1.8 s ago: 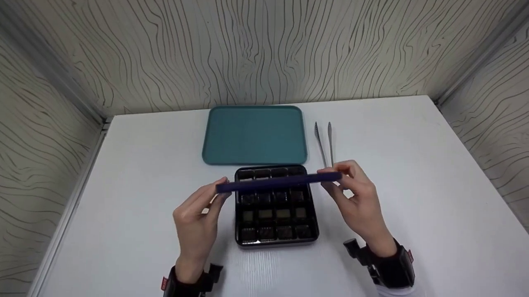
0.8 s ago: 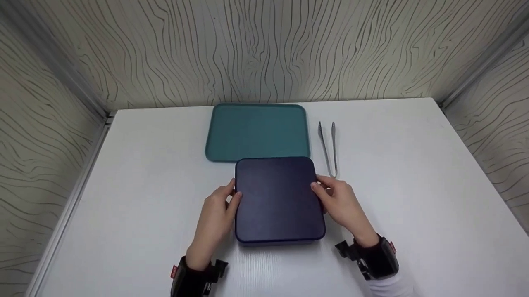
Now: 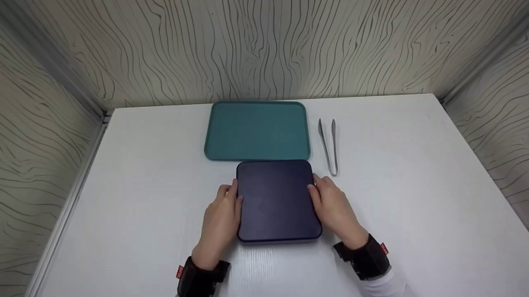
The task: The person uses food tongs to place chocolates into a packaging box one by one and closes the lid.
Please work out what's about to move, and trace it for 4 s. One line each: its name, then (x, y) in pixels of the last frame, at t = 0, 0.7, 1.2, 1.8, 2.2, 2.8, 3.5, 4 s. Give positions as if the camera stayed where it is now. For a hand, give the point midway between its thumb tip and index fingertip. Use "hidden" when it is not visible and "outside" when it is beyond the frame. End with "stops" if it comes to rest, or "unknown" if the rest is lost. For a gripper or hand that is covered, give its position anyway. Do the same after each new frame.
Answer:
left hand: (247, 196) (251, 196) (259, 173) (258, 171) (259, 168) (251, 171) (255, 166) unknown
right hand: (316, 188) (305, 195) (295, 175) (288, 167) (291, 167) stops

